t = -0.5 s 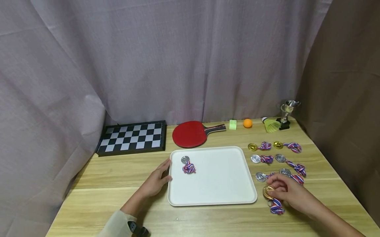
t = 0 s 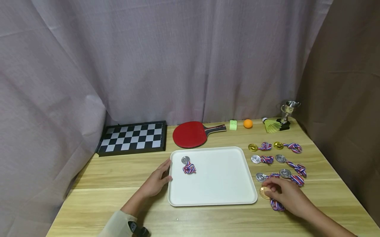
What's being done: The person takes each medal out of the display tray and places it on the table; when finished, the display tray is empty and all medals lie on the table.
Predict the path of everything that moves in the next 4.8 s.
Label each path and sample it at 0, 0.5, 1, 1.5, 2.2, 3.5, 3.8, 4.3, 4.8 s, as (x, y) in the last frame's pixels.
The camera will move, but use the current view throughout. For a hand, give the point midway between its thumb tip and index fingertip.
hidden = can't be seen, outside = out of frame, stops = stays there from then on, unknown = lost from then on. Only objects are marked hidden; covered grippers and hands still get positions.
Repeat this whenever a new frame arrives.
silver medal with striped ribbon: (188, 165) (188, 165) (188, 165) (188, 165) (188, 165) (193, 165) (201, 166) (232, 178) (289, 193)
right hand: (268, 189) (269, 188) (256, 175) (225, 165) (196, 158) (196, 158) (203, 160) (233, 172) (287, 184)

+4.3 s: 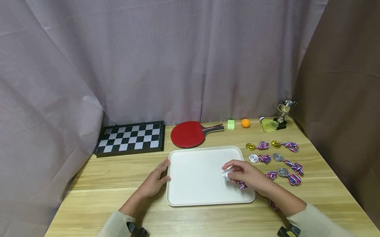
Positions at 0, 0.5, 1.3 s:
silver medal with striped ribbon: (230, 177) (286, 191) (296, 198)
right hand: (231, 171) (284, 182) (295, 191)

